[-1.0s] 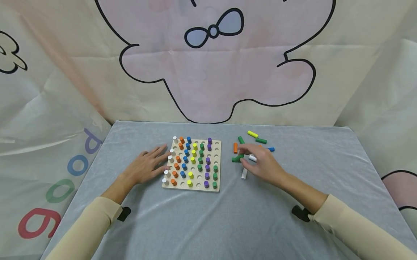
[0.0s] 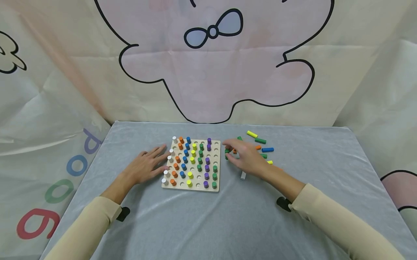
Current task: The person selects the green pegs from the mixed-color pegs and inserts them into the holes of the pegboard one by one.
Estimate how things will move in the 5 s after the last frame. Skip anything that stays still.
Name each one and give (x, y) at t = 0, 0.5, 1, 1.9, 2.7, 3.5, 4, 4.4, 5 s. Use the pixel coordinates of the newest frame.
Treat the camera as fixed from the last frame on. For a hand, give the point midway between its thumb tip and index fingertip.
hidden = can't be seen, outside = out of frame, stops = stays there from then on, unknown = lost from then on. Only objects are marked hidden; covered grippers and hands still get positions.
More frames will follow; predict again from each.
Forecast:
green peg: (227, 153) (220, 154) (217, 157) (216, 159) stops
right hand: (226, 150) (220, 153) (216, 156) (215, 158) (222, 158) (261, 153) (267, 154) stops

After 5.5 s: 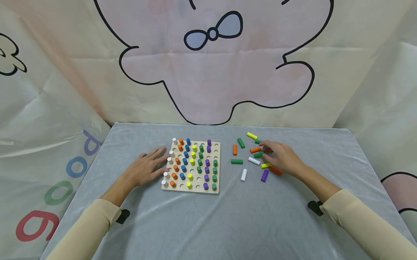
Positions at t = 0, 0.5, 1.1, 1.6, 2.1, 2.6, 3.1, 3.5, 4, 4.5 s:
green peg: (259, 154) (256, 151) (249, 147) (238, 145) (228, 147) (221, 152) (218, 152) (216, 152) stops
right hand: (264, 152) (260, 148) (252, 144) (241, 143) (229, 145) (222, 149) (218, 151) (215, 153) stops

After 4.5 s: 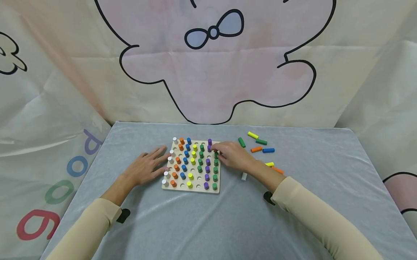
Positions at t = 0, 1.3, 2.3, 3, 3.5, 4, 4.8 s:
green peg: (237, 161) (237, 161) (237, 161) (236, 158) (234, 155) (230, 148) (221, 145)
right hand: (216, 153) (241, 159) (242, 161) (242, 158) (236, 152) (232, 146) (222, 141)

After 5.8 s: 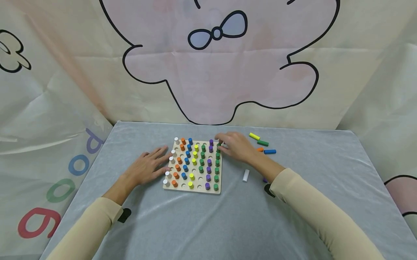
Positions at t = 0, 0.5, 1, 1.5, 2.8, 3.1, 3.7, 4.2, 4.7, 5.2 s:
green peg: (263, 143) (263, 143) (263, 143) (263, 143) (263, 143) (263, 143) (261, 141) (257, 139) (251, 143) (250, 142)
right hand: (219, 144) (218, 146) (220, 145) (240, 141) (267, 143) (268, 143) (266, 139) (259, 136) (251, 136) (253, 139)

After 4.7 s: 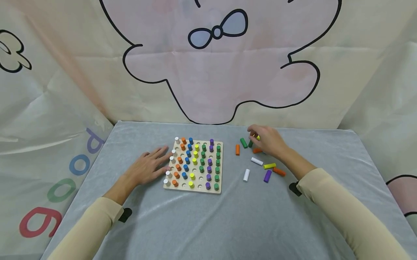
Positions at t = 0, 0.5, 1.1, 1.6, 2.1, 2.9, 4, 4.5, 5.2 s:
green peg: (251, 142) (251, 142) (250, 141) (242, 135) (231, 137) (220, 140) stops
right hand: (252, 135) (254, 138) (252, 139) (244, 134) (233, 135) (221, 137) (230, 137) (244, 139) (246, 143)

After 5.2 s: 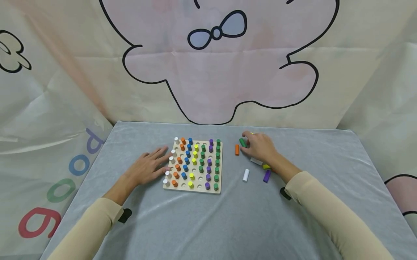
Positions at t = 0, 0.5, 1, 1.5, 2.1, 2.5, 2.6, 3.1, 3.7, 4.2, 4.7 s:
green peg: (243, 142) (243, 142) (242, 140) (241, 135) (232, 130) (225, 129) (223, 128) (211, 131) (204, 135) (203, 138) (203, 139)
right hand: (245, 143) (246, 143) (246, 138) (242, 133) (232, 128) (225, 127) (222, 127) (211, 130) (205, 133) stops

